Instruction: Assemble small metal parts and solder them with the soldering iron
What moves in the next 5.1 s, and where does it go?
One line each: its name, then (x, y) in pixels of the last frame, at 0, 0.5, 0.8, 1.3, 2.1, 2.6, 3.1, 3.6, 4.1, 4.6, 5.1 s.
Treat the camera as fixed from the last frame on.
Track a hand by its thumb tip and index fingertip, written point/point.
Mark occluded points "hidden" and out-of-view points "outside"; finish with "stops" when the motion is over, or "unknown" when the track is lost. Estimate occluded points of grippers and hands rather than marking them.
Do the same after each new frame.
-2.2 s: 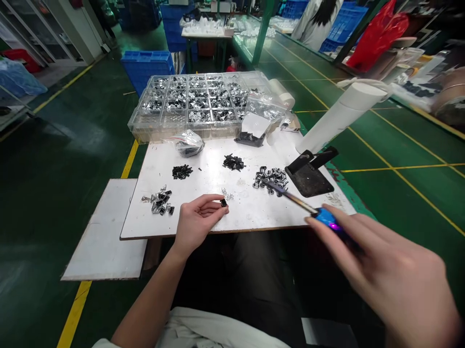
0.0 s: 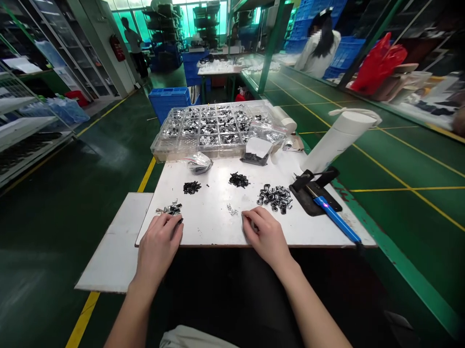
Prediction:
small silver metal clip: hidden hidden hidden (217, 214) (216, 215) (228, 215) stops
left hand: (180, 224)/(183, 218) (198, 225)/(205, 220) (213, 214)/(221, 214) (218, 215)/(222, 212) (219, 218)/(220, 213) (230, 220)/(228, 211) (233, 221)/(232, 212) stops
right hand: (247, 216)/(240, 215) (236, 215)/(234, 211) (233, 213)/(230, 211) (234, 213)/(232, 209) (237, 213)/(234, 213) (241, 214)/(239, 215) (240, 217)/(240, 215) (242, 214)/(243, 214) (244, 212)/(234, 211) (244, 210)/(239, 209) (242, 212)/(241, 211)

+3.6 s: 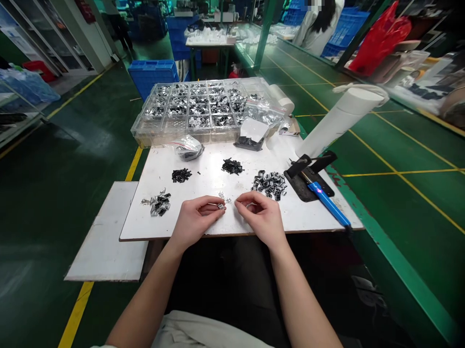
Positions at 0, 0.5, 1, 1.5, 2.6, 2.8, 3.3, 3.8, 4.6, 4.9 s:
right hand: (235, 202)/(237, 203) (237, 200)/(227, 199) (237, 199)/(232, 198) (235, 201)/(234, 199) (228, 205)/(223, 201) stops

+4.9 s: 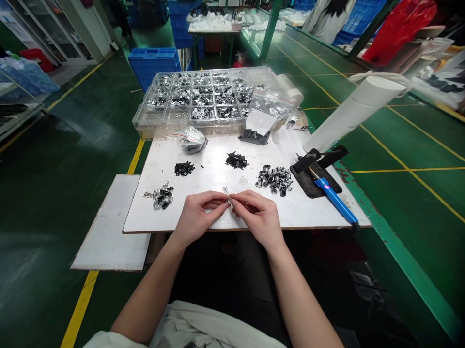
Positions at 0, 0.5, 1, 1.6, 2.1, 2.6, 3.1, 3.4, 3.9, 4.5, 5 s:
left hand: (230, 204)/(232, 199) (229, 204)/(227, 195) (230, 205)/(226, 203) (230, 203)/(225, 201) (230, 204)/(226, 202) (231, 204)/(226, 203) (230, 205)/(226, 203) (231, 206)/(226, 204) (232, 208)/(227, 205) (230, 207)/(235, 205) (231, 210)/(235, 209)

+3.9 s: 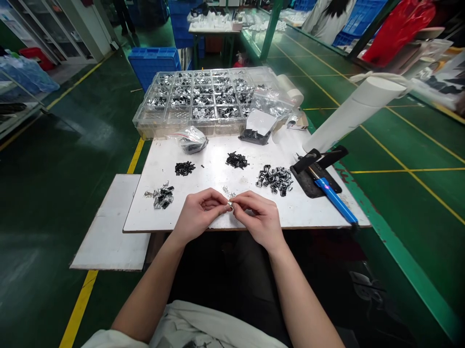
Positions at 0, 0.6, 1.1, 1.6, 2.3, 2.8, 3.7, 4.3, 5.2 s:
small silver metal clip: (230, 204) (230, 205) (231, 206) (230, 206) (230, 206) (230, 207) (229, 201) (222, 197) (224, 200)
left hand: (232, 207)/(227, 204) (231, 207)/(236, 205) (232, 209)/(236, 209) (228, 209)/(234, 213) (230, 211)/(233, 212) (230, 211)/(233, 212) (231, 206)/(235, 199) (230, 204)/(227, 191) (231, 205)/(228, 197)
right hand: (234, 205)/(228, 204) (235, 206)/(228, 203) (236, 205)/(229, 202) (235, 208)/(227, 205) (236, 207)/(229, 206) (235, 207)/(229, 206) (236, 208)/(226, 201) (226, 199)/(223, 200) (234, 164)/(233, 170)

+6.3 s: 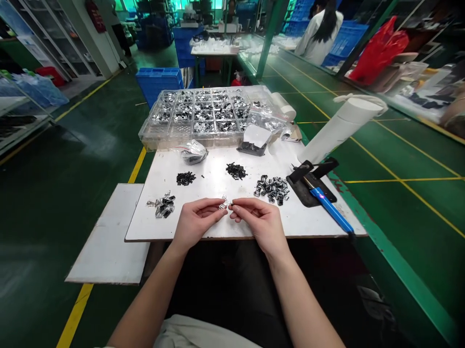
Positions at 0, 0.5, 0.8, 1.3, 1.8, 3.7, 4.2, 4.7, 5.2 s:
left hand: (228, 212)/(226, 202) (228, 212)/(225, 200) (229, 212)/(227, 204) (227, 212)/(228, 206) (227, 211)/(227, 206) (227, 214)/(226, 212) (226, 212)/(228, 209) (225, 214)/(229, 212) (228, 214)/(229, 205)

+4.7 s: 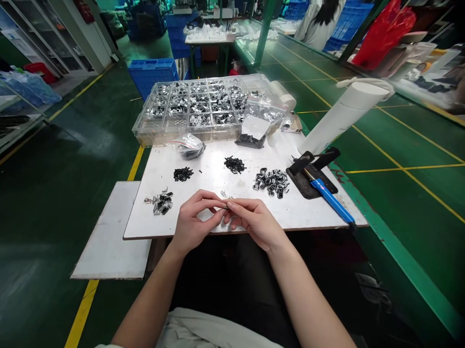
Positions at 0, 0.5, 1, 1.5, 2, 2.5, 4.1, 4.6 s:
blue soldering iron: (319, 186) (319, 186) (319, 186) (319, 186) (320, 186) (333, 222) (279, 222) (283, 222)
left hand: (223, 209)/(227, 207) (226, 209)/(227, 200) (228, 211)/(226, 198) (227, 209)/(224, 197) (227, 209)/(223, 197) (228, 210)/(224, 198) (228, 212)/(226, 202) (229, 214)/(226, 202)
right hand: (227, 204)/(219, 204) (227, 203)/(221, 198) (224, 204)/(226, 199) (224, 202)/(223, 199) (313, 187)/(321, 183) (325, 250)/(326, 228) (282, 231)/(286, 218) (285, 231)/(288, 217)

